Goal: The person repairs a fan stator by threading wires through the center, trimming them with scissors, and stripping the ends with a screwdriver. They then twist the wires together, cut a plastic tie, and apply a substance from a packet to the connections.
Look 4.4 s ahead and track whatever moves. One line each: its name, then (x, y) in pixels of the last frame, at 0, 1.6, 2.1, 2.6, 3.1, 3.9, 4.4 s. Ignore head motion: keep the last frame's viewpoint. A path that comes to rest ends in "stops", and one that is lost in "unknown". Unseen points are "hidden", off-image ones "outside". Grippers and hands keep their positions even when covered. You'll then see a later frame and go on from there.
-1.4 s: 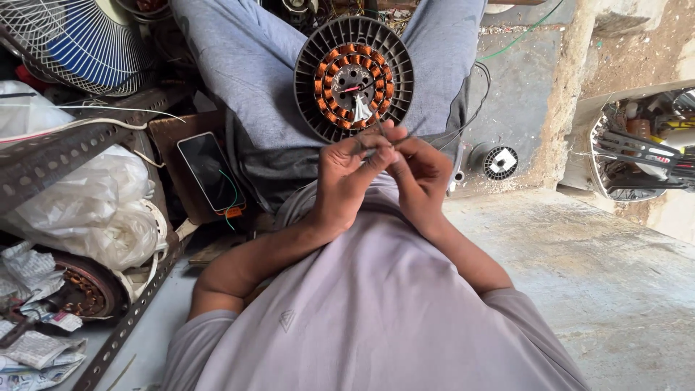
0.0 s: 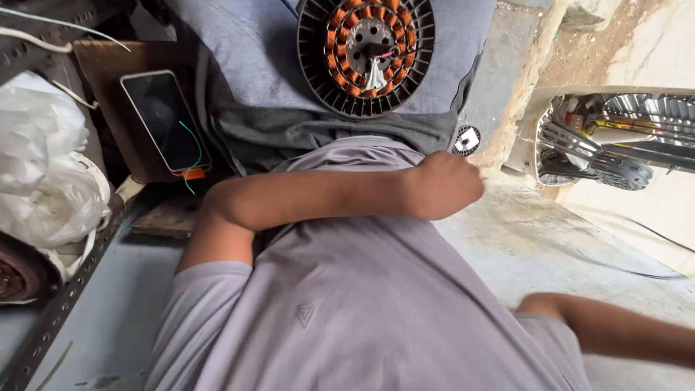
blue and white packet: hidden hidden (235, 34) (458, 187) (451, 127) (439, 104) (400, 114)
thin black and green wires: (624, 244) (428, 221) stops

